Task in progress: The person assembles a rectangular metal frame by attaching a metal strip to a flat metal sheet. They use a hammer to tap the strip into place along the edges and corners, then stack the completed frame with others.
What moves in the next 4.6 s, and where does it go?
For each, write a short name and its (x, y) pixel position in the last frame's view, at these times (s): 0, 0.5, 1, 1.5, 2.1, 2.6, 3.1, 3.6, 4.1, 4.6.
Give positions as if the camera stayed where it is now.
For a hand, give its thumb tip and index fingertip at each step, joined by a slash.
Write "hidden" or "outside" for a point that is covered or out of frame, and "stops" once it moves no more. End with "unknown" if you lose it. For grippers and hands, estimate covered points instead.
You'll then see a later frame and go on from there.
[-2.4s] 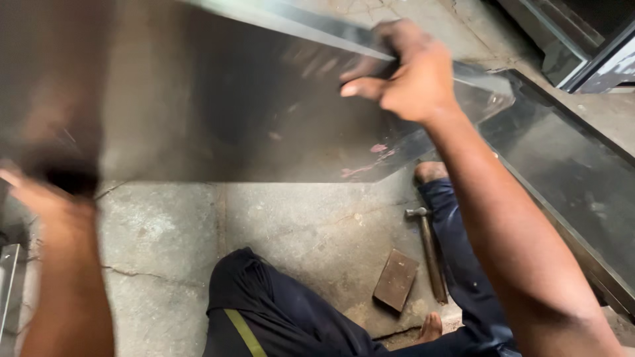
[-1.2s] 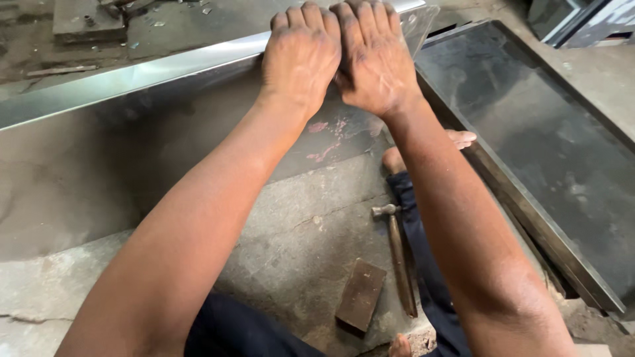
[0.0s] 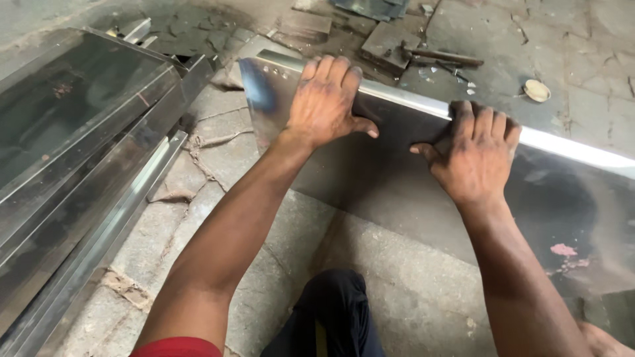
dark mottled sheet-metal tray: (437, 178) (444, 178) (444, 181) (425, 175) (415, 170) (431, 178) (432, 183) (431, 175) (430, 176) (426, 176)
left hand: (375, 139)/(359, 77) (356, 60)/(328, 80) (414, 82)/(391, 92) (457, 93)/(428, 101) (432, 82)/(403, 93) (423, 87)/(394, 101) (403, 88)/(383, 100) (398, 88)/(383, 100) (398, 90)/(384, 103) (387, 89)/(374, 102)
right hand: (412, 148)/(465, 102) (419, 154)/(466, 108) (415, 158)/(465, 110) (476, 105)/(477, 122) (538, 113)/(537, 145) (584, 128)/(581, 162) (628, 139)/(628, 169) outside outside outside

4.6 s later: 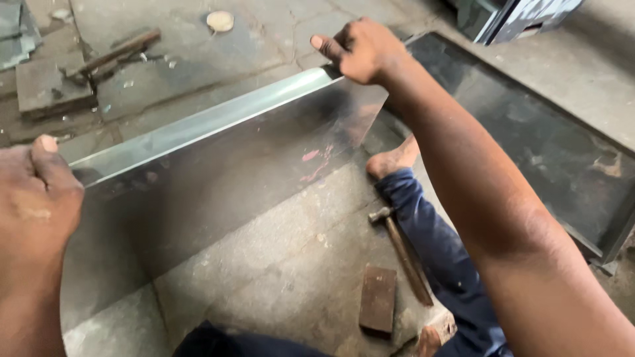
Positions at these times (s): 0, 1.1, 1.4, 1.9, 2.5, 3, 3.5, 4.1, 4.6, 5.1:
dark mottled sheet-metal tray: (169, 203) (136, 206) (95, 228) (50, 243) (143, 260) (91, 268) (142, 236) (462, 36) (557, 103) (503, 105)
left hand: (45, 163)/(54, 180) (58, 135)/(37, 175) (13, 154)/outside outside (203, 264)/(178, 230) (182, 320)/(117, 305) (162, 313)/(124, 290) (321, 138)/(298, 101) (304, 244)/(300, 238) (308, 237)/(301, 233)
right hand: (312, 40)/(345, 63) (219, 94)/(237, 103) (217, 101)/(237, 109) (238, 143)/(264, 144) (261, 228)/(271, 199) (224, 279)/(239, 245) (207, 292)/(182, 250) (460, 65)/(454, 29) (530, 127)/(544, 113) (464, 137)/(483, 137)

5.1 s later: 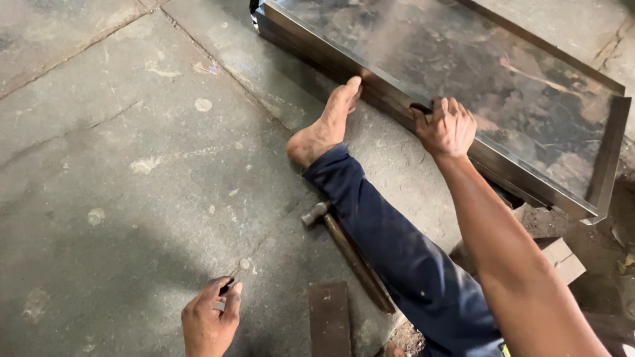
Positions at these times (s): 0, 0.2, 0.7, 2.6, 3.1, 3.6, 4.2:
dark mottled sheet-metal tray: (461, 69) (466, 65) (463, 74) hidden (496, 238) stops
wooden-handled ball-peen hammer: (349, 254) (349, 254) (349, 254) (349, 254) (349, 254) (349, 254) (346, 268)
left hand: (237, 284)/(228, 277) (235, 279)/(226, 272) (212, 286)/(200, 281) unknown
right hand: (413, 109)/(436, 107) (413, 109)/(436, 105) (407, 104)/(429, 102) (368, 252)/(365, 245) (321, 300)/(322, 288) (321, 290)/(343, 274) (342, 272)/(349, 257)

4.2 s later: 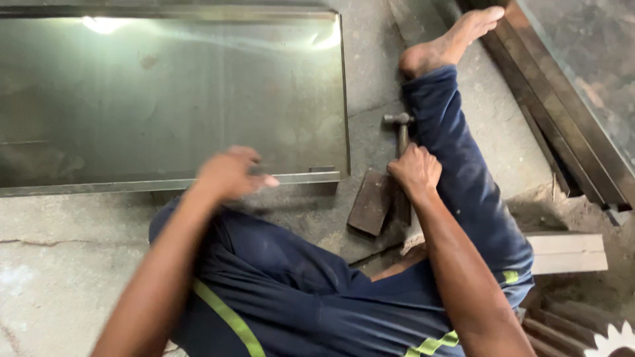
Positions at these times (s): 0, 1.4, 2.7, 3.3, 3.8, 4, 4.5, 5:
shiny greenish sheet-metal tray: (139, 99) (210, 123) (185, 93) (169, 93) (174, 87) (178, 85) (186, 84) (186, 80)
wooden-handled ball-peen hammer: (403, 164) (338, 168) (345, 149) (342, 118) (333, 102) (337, 83) (336, 57) (340, 46)
left hand: (271, 186)/(253, 161) (313, 165)/(295, 158) (319, 168)/(301, 162) stops
right hand: (400, 160)/(410, 154) (338, 188)/(339, 155) (336, 175)/(340, 129) (338, 141)/(338, 101) (335, 112)/(336, 81) (333, 104)/(337, 68) (331, 77)/(335, 41) (338, 59)/(338, 29)

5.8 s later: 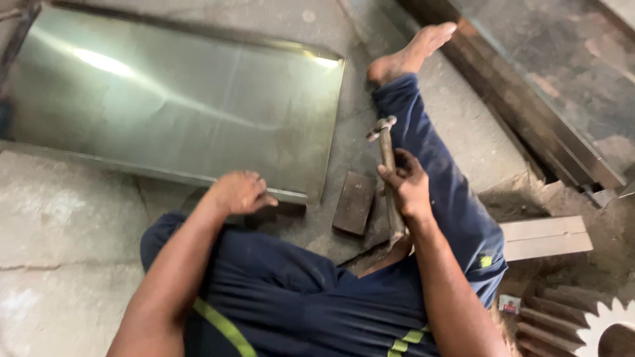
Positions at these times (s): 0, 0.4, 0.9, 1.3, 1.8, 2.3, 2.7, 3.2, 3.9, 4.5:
shiny greenish sheet-metal tray: (174, 104) (173, 94) (175, 109) (181, 125) (161, 144) (145, 152) (180, 125) (176, 99) (173, 85) (173, 85)
wooden-handled ball-peen hammer: (391, 177) (388, 177) (379, 180) (371, 182) (371, 182) (361, 186) (361, 182) (360, 183) (378, 154) (369, 164)
rusty rectangular metal block: (354, 203) (354, 203) (354, 203) (354, 203) (354, 203) (354, 203) (354, 203) (354, 203) (350, 210) (274, 172)
left hand: (276, 201)/(256, 189) (281, 189)/(259, 180) (292, 181)/(269, 189) (305, 176)/(293, 167) (298, 166)/(281, 167) (286, 122)/(263, 124) (316, 131)/(281, 115) (300, 128)/(275, 101) (364, 202)/(344, 160) (282, 172)/(274, 167)
right hand: (382, 168)/(396, 151) (384, 169)/(387, 152) (376, 171)/(374, 157) (368, 170)/(367, 158) (367, 173)/(367, 160) (355, 176)/(358, 159) (356, 174)/(360, 160) (355, 175)/(357, 161) (368, 151)/(373, 135) (360, 156)/(365, 141)

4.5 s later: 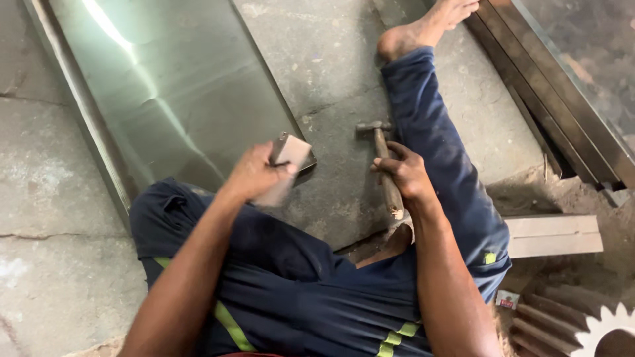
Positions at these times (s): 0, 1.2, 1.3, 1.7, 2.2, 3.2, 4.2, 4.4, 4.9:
wooden-handled ball-peen hammer: (385, 169) (374, 169) (375, 171) (375, 187) (372, 191) (393, 176) (292, 201) (285, 195) (282, 171)
rusty rectangular metal block: (282, 169) (322, 160) (326, 164) (327, 158) (330, 161) (336, 181) (351, 195) stops
left hand: (291, 170)/(283, 163) (316, 169)/(305, 153) (312, 165)/(307, 151) (319, 164)/(310, 151) (321, 167)/(310, 157) (346, 174)/(340, 170) (241, 178)/(213, 125) (239, 180)/(217, 117) (236, 166)/(229, 108)
right hand: (378, 160)/(382, 143) (368, 170)/(374, 140) (368, 169)/(373, 140) (371, 188)/(370, 163) (366, 191)/(364, 167) (387, 183)/(394, 152) (299, 234)/(293, 189) (296, 224)/(289, 185) (286, 209)/(281, 165)

